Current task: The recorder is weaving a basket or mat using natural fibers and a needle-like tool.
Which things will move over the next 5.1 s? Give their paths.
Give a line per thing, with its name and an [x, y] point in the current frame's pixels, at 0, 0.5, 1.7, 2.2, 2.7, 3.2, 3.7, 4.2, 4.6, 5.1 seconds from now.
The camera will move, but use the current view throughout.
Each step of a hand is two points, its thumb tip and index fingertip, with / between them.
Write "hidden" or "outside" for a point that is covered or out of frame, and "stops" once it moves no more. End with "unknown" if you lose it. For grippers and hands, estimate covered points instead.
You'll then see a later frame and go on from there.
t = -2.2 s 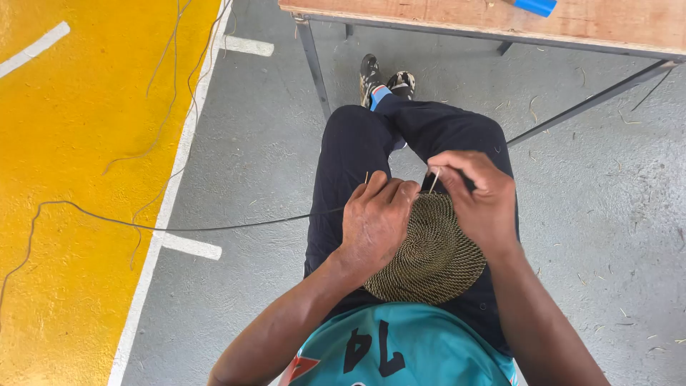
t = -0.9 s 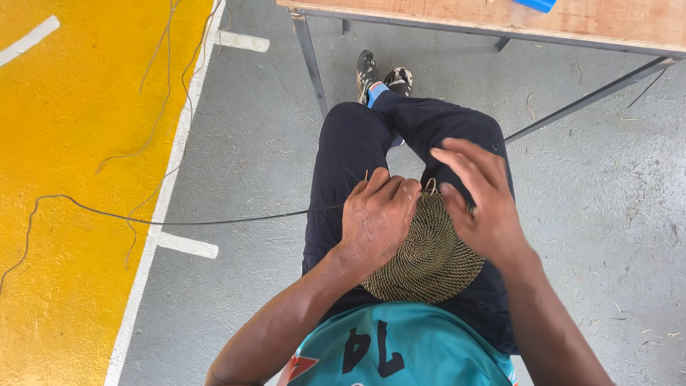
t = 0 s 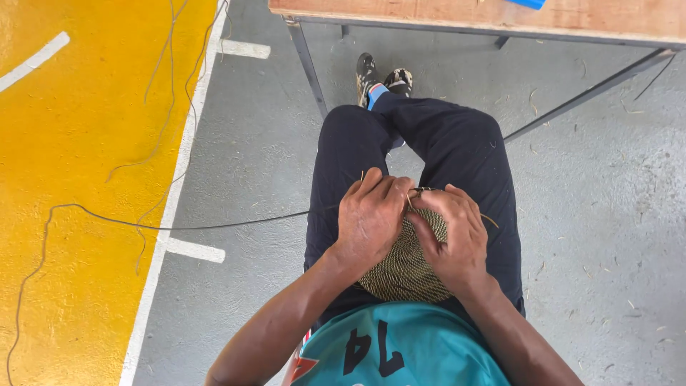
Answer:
round woven mat: [413, 249] [413, 248] [421, 240] [420, 240] [416, 238] [412, 238] [427, 246] [430, 247] [423, 247] [429, 248]
left hand: [411, 192]/[405, 189] [414, 197]/[409, 192] [418, 190]/[417, 179] [416, 191]/[417, 178] [410, 191]/[436, 164] [416, 181]/[420, 154] [420, 213]/[414, 198] [417, 217]/[419, 202] [403, 209]/[408, 197] [421, 210]/[420, 202]
right hand: [411, 214]/[426, 198] [425, 217]/[429, 215] [438, 173]/[433, 167] [439, 179]/[432, 173] [452, 185]/[450, 168] [424, 235]/[423, 231] [442, 212]/[448, 200] [436, 216]/[442, 206] [437, 215]/[439, 202] [435, 213]/[438, 201]

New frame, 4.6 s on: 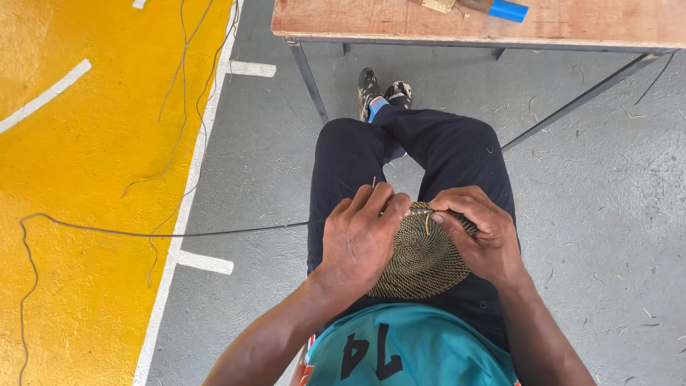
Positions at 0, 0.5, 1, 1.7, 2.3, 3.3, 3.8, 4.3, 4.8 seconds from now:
left hand: [398, 214]/[401, 202] [415, 214]/[413, 206] [412, 204]/[412, 198] [426, 200]/[410, 195] [428, 202]/[412, 193] [408, 200]/[423, 178] [414, 193]/[414, 176] [417, 198]/[410, 192] [418, 196]/[411, 177]
right hand: [432, 219]/[433, 205] [430, 217]/[432, 205] [428, 204]/[432, 200] [429, 193]/[425, 175] [434, 197]/[427, 179] [430, 196]/[420, 186] [420, 202]/[420, 195] [429, 191]/[427, 185] [429, 201]/[426, 190]

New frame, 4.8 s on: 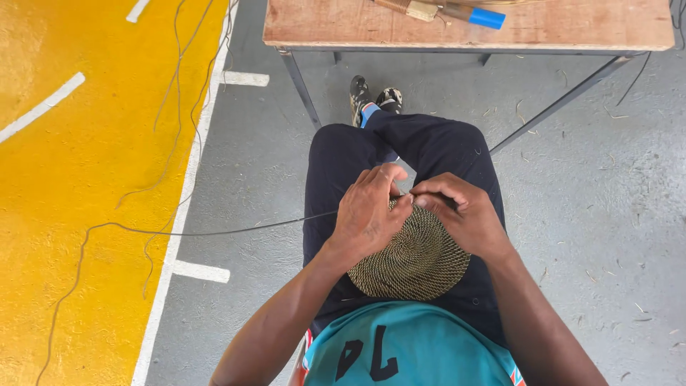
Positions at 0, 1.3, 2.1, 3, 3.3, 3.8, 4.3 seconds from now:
round woven mat: [409, 247] [388, 233] [377, 217] [392, 220] [393, 221] [385, 235] [387, 241]
blue-handled awl: [472, 15] [472, 15] [489, 84] [399, 226] [395, 223] [386, 230] [388, 229]
wooden-handled knife: [405, 6] [405, 6] [405, 6] [405, 6] [405, 6] [405, 6] [376, 9]
left hand: [407, 198]/[400, 179] [400, 199]/[398, 194] [391, 185]/[387, 181] [399, 189]/[398, 176] [405, 193]/[403, 180] [400, 197]/[402, 189] [404, 208]/[403, 194]
right hand: [418, 202]/[415, 192] [411, 186]/[411, 186] [488, 94]/[507, 66] [412, 213]/[395, 208] [411, 209]/[394, 208] [423, 220]/[424, 221] [387, 26]/outside

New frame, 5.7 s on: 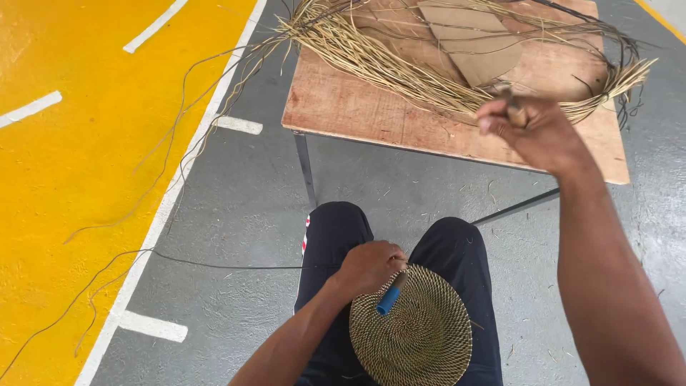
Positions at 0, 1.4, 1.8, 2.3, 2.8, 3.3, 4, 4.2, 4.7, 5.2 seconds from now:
blue-handled awl: [394, 288] [431, 293] stops
wooden-handled knife: [513, 109] [551, 109] [601, 109] [518, 237] [534, 229] [495, 259] [531, 263] [528, 263] [482, 256] [490, 259]
long pale fiber strand: hidden [277, 165] [136, 166] [456, 250] [459, 233] [471, 259] [475, 269] [458, 244] stops
left hand: [401, 261]/[401, 264] [225, 188]/[224, 195] [78, 176]/[91, 195] [455, 245]/[445, 226] [449, 241]/[452, 251] [463, 257]/[464, 276] [459, 268]/[459, 287] [451, 256]/[449, 271] [451, 255]/[444, 253] [448, 257]/[438, 258]
right hand: [483, 123]/[477, 121] [529, 114]/[530, 112] [564, 103]/[570, 106] [480, 238]/[474, 230] [525, 238]/[510, 229] [487, 259]/[483, 242] [514, 255]/[515, 244] [522, 240]/[521, 230] [472, 244]/[470, 231] [483, 245]/[480, 235]

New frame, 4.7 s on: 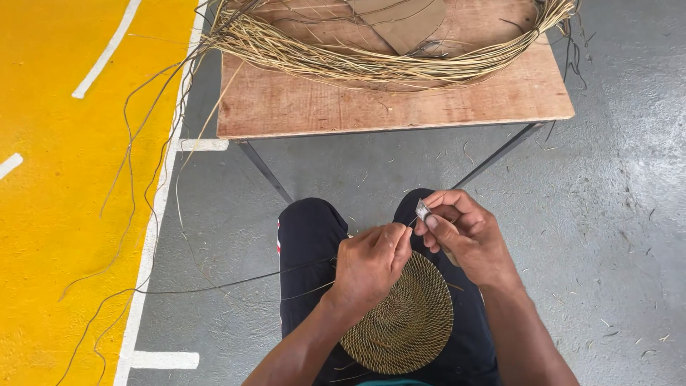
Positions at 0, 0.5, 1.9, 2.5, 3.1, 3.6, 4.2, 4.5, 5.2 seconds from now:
round woven mat: [394, 312] [394, 312] [394, 312] [394, 312] [385, 300] [393, 291] [386, 296] stops
blue-handled awl: [354, 283] [354, 283] [354, 283] [354, 283] [354, 283] [377, 271] [404, 324] stops
wooden-handled knife: [435, 228] [446, 229] [391, 106] [398, 103] stops
long pale fiber strand: [411, 225] [411, 224] [356, 220] [376, 194] [410, 233] [341, 199] [368, 210] [329, 170] [379, 186]
left hand: [408, 234]/[400, 234] [405, 236]/[396, 240] [347, 227]/[356, 236] [355, 227]/[348, 212] [372, 242]/[371, 237] [382, 238]/[377, 236] [379, 249]/[375, 245] [382, 255]/[377, 248] [380, 255]/[378, 243]
right hand: [430, 218]/[425, 206] [441, 216]/[436, 208] [388, 109]/[380, 101] [405, 207]/[404, 206] [428, 243]/[430, 242] [389, 258]/[388, 260] [401, 244]/[401, 240] [401, 233]/[396, 235] [392, 239]/[386, 243]

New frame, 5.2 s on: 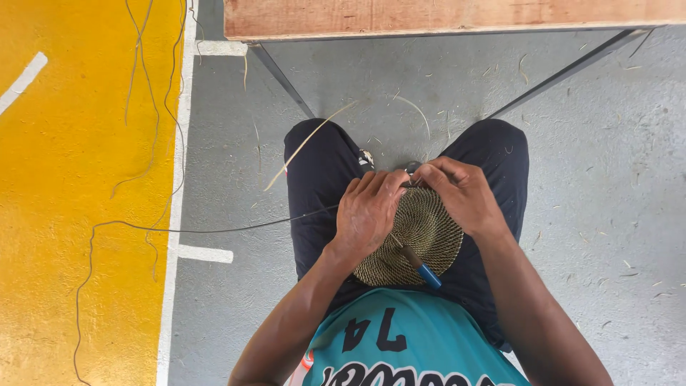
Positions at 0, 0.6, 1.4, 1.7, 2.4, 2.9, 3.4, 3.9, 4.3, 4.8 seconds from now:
long pale fiber strand: [413, 107] [421, 174] [458, 187] [466, 184] [416, 252] [419, 250] [418, 249] [400, 252] [390, 252] [390, 254]
left hand: [404, 190]/[403, 177] [398, 188]/[400, 176] [398, 190]/[401, 180] [399, 192]/[404, 182] [402, 192]/[400, 183] [404, 200]/[404, 189] [408, 203]/[396, 200] [407, 205]/[391, 204] [401, 199]/[400, 186] [402, 199]/[404, 189]
right hand: [420, 173]/[413, 175] [425, 256]/[424, 248] [420, 168]/[418, 161] [421, 165]/[419, 161] [412, 182]/[412, 177] [423, 181]/[421, 184] [416, 188]/[415, 186] [408, 192]/[416, 196] [427, 187]/[424, 184] [423, 203]/[419, 188]

